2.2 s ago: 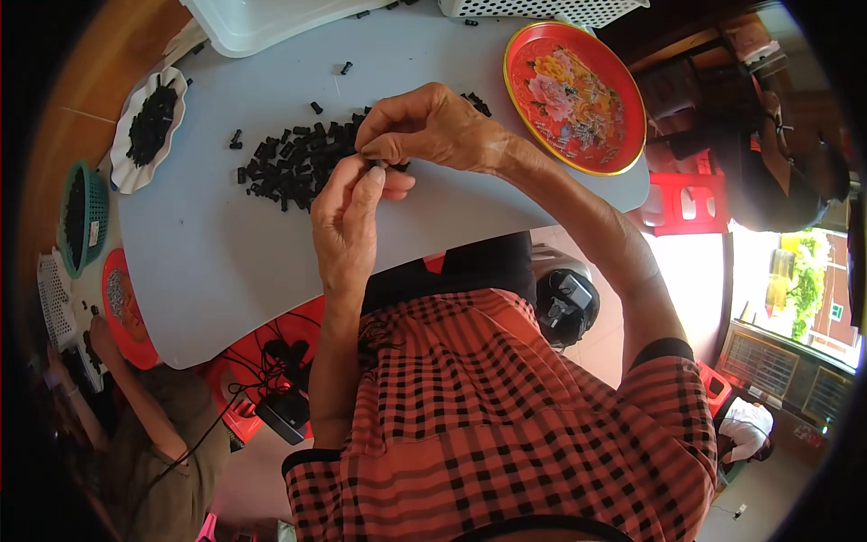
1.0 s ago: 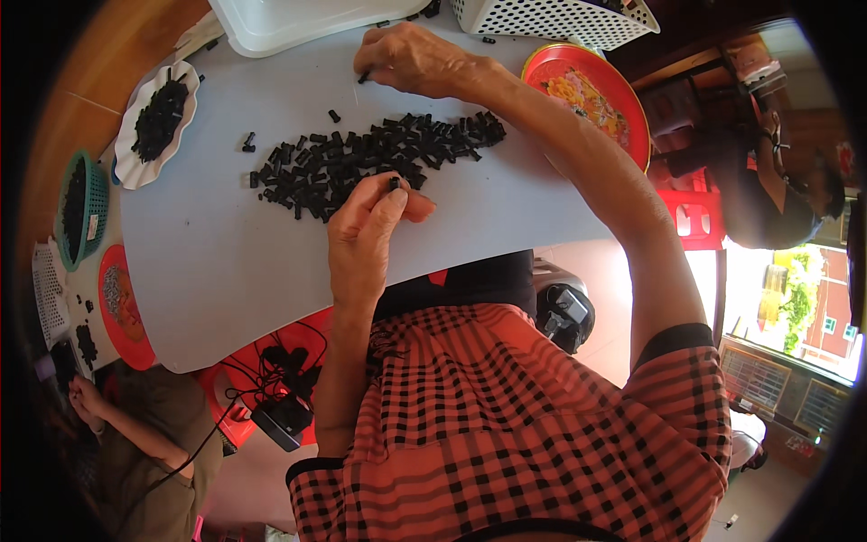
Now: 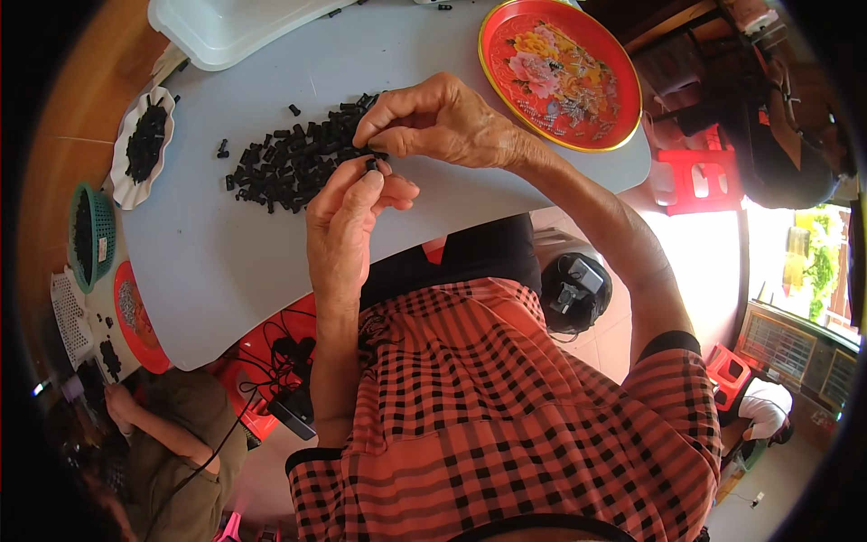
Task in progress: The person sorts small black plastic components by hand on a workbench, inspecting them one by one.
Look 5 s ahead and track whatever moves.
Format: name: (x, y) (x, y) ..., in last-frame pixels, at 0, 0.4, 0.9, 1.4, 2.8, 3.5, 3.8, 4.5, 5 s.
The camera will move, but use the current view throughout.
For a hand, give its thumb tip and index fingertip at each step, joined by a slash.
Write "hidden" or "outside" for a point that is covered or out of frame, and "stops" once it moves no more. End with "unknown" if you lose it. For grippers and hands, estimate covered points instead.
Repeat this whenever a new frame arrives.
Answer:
left hand: (369, 174)/(388, 167) (368, 170)/(392, 168) (372, 171)/(397, 165) (372, 171)/(397, 163) (354, 164)/(376, 151) (325, 157)/(383, 151) (343, 163)/(384, 161) (336, 181)/(350, 168) (367, 159)/(355, 141)
right hand: (378, 148)/(365, 144) (375, 143)/(362, 141) (387, 145)/(379, 141) (388, 154)/(380, 146) (376, 182)/(361, 147) outside (316, 55)/(309, 41) (331, 131)/(318, 117) (373, 155)/(369, 140)

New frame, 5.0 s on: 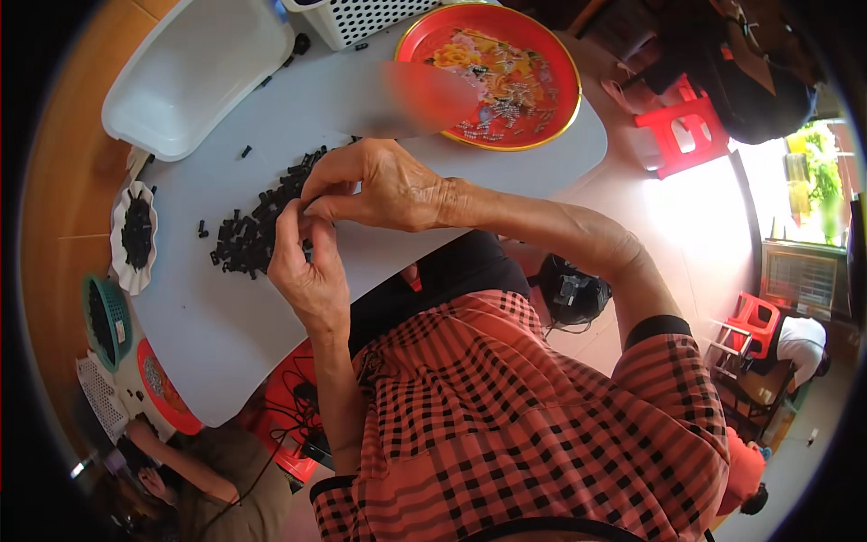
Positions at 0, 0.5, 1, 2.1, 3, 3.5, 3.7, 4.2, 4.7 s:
small black plastic plunger: (245, 152) (245, 152) (245, 152) (230, 147) hidden hidden hidden (316, 203) (319, 203)
small black plastic housing: (305, 214) (348, 196) (352, 190) (310, 221) (338, 200) stops
left hand: (318, 215)/(305, 200) (342, 204)/(373, 208) (350, 201)/(371, 199) (312, 231)/(331, 222) (332, 210)/(359, 215) (330, 209)/(358, 214) (335, 212)/(360, 219) (321, 209)/(344, 204) (327, 210)/(343, 201)
right hand: (319, 212)/(314, 199) (443, 81)/(443, 73) (381, 124)/(368, 118) (247, 134)/(242, 135) (335, 183)/(325, 184) (340, 187)/(325, 184) (343, 192)/(327, 189) (341, 237)/(309, 190) (341, 234)/(313, 188)

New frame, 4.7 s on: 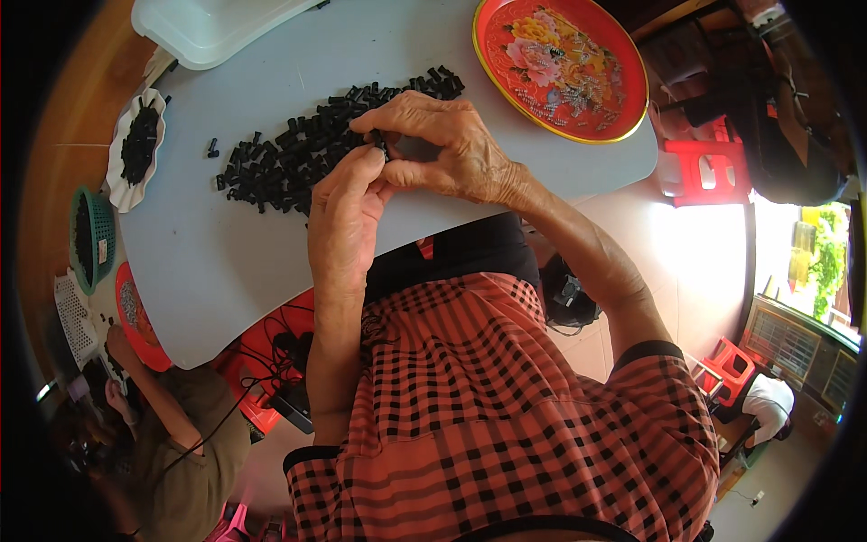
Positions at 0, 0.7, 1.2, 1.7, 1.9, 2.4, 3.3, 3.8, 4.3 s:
small black plastic plunger: (378, 138) (425, 24) outside hidden hidden hidden hidden hidden hidden
small black plastic housing: (383, 149) (417, 41) outside hidden hidden hidden hidden hidden hidden
small black plastic housing: hidden hidden hidden hidden hidden hidden (341, 127) (421, 140) (424, 132)
right hand: (379, 181)/(360, 124) (377, 171)/(367, 137) outside (343, 55)/(324, 38) (308, 99)/(293, 86) (310, 120)/(317, 117) (358, 119)/(362, 117) (510, 51)/(519, 47) (451, 66)/(442, 59)

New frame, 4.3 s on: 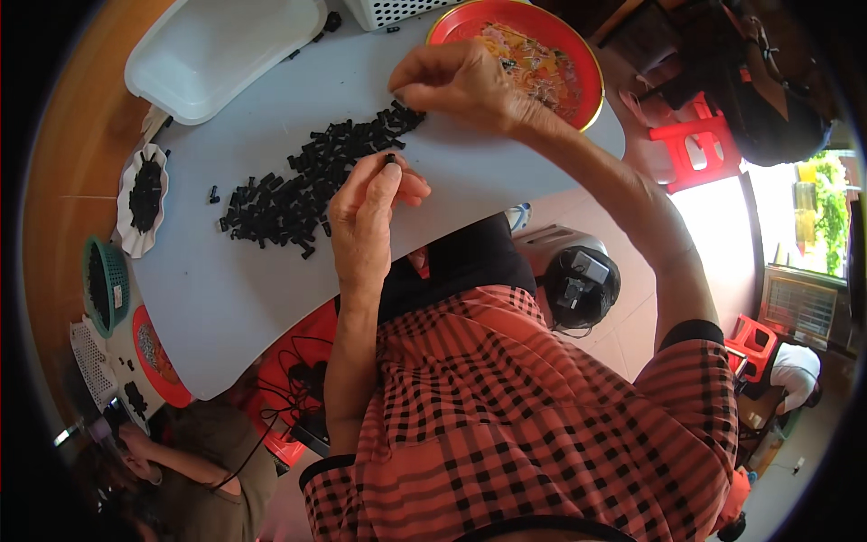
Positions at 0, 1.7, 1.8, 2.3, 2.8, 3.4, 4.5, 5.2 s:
small black plastic housing: (390, 160) (349, 191) (350, 190) (336, 187) (365, 186) (362, 187) (347, 181) hidden
left hand: (389, 166)/(409, 164) (347, 200)/(367, 189) (347, 199)/(367, 188) (330, 193)/(355, 188) (354, 189)/(382, 195) (348, 188)/(380, 193) (339, 185)/(368, 179) (350, 180)/(369, 173)
right hand: (405, 96)/(397, 92) (302, 158)/(296, 153) (301, 161)/(294, 155) (326, 181)/(313, 179) (358, 177)/(346, 174) (361, 172)/(352, 172) (364, 199)/(336, 152) (369, 194)/(350, 165)

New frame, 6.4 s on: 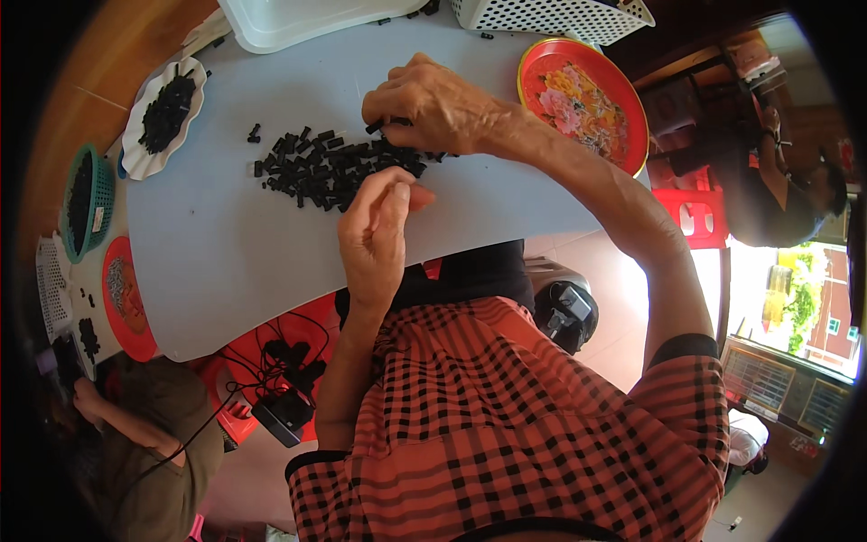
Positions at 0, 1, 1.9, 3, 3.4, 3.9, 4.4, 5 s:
small black plastic housing: (374, 126) (437, 171) (450, 178) (453, 182) (453, 182) (461, 168) (457, 171) (440, 170)
left hand: (398, 188)/(410, 179) (434, 176)/(444, 175) (451, 183)/(453, 177) (454, 186)/(454, 179) (455, 188)/(456, 180) (452, 174)/(470, 169) (463, 179)/(459, 163) (449, 178)/(442, 164)
right hand: (390, 126)/(386, 124) (556, 105)/(555, 103) (552, 93)/(553, 86) (548, 69)/(543, 63) (540, 68)/(539, 69) (489, 127)/(479, 115) (467, 153)/(462, 149) (465, 151)/(458, 139)

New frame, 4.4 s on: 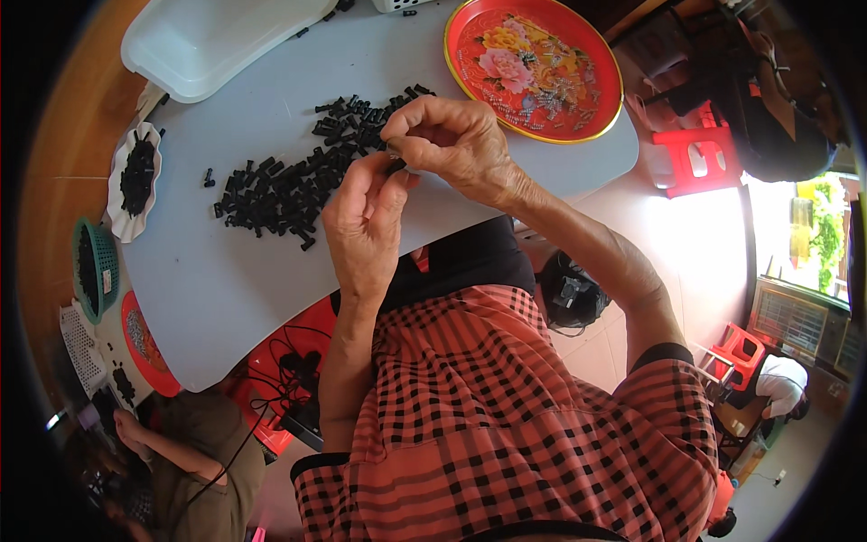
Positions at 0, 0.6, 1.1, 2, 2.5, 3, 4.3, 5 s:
small black plastic housing: (396, 165) (377, 169) (383, 177) (356, 197) (356, 190) (378, 172) (372, 173) hidden
small black plastic plunger: hidden hidden hidden (327, 126) hidden hidden (371, 166) hidden
left hand: (403, 173)/(397, 156) (388, 175)/(379, 163) (392, 185)/(388, 166) (361, 206)/(360, 186) (357, 196)/(363, 181) (377, 182)/(386, 165) (360, 181)/(382, 175) (347, 171)/(372, 150)
right hand: (397, 146)/(392, 142) (395, 145)/(385, 133) (396, 176)/(387, 163) (333, 129)/(330, 123) (347, 148)/(338, 142) (386, 160)/(374, 153) (375, 200)/(356, 154) (370, 198)/(367, 168)

